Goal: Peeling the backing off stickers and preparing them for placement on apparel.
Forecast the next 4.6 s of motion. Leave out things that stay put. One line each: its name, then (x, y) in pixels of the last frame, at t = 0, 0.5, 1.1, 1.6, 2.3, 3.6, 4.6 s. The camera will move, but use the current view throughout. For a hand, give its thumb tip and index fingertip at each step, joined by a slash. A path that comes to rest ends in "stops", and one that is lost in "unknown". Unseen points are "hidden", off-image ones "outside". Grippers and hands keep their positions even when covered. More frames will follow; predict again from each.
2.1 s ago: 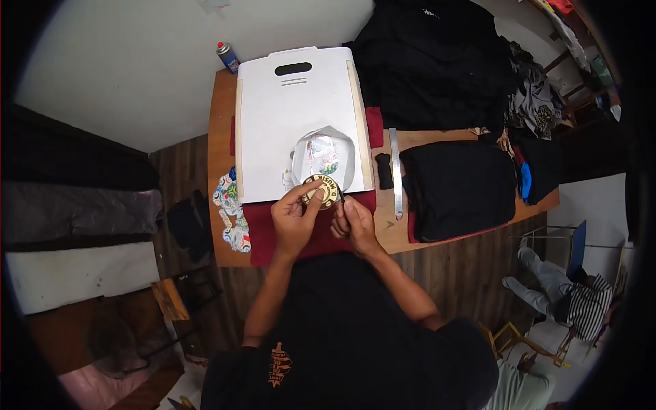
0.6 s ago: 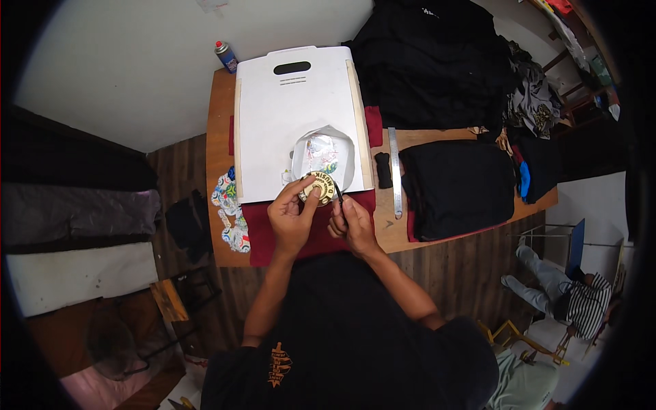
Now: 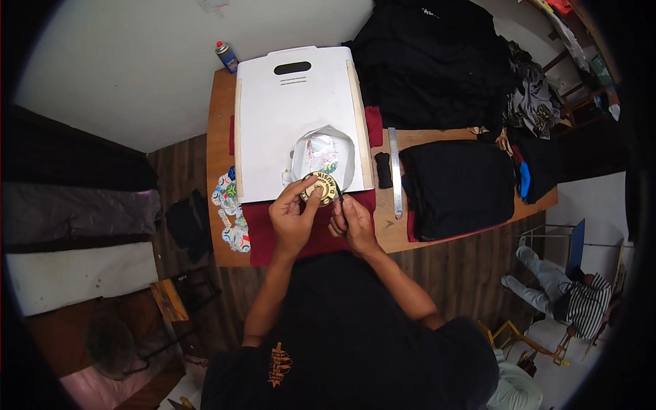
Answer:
round black and yellow sticker: (319, 189) (310, 190) (309, 189) (309, 190) (308, 193) hidden (300, 198)

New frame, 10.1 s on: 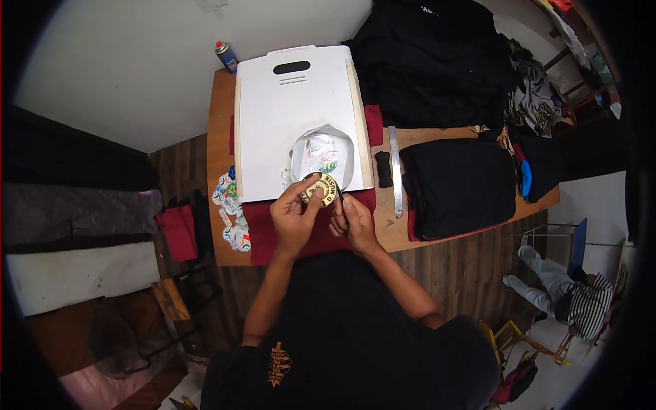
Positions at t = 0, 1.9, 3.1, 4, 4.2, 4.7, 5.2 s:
round black and yellow sticker: hidden (319, 189) (305, 172) (287, 177) (292, 181) (308, 181) (314, 174)
small scissors: hidden hidden (333, 173) (354, 188) (353, 190) (371, 187) (354, 182)

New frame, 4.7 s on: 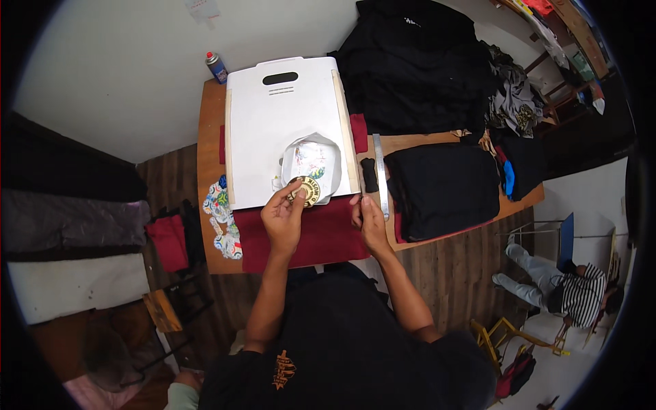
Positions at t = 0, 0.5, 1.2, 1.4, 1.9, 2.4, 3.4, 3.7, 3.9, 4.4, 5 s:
small scissors: (362, 196) (346, 192) (333, 185) (334, 186) (328, 191) (327, 193) (329, 193) hidden hidden hidden (331, 194)
right hand: (361, 197)/(348, 203) (344, 198)/(333, 204) (334, 189)/(322, 198) (335, 191)/(324, 202) (331, 194)/(321, 207) stops

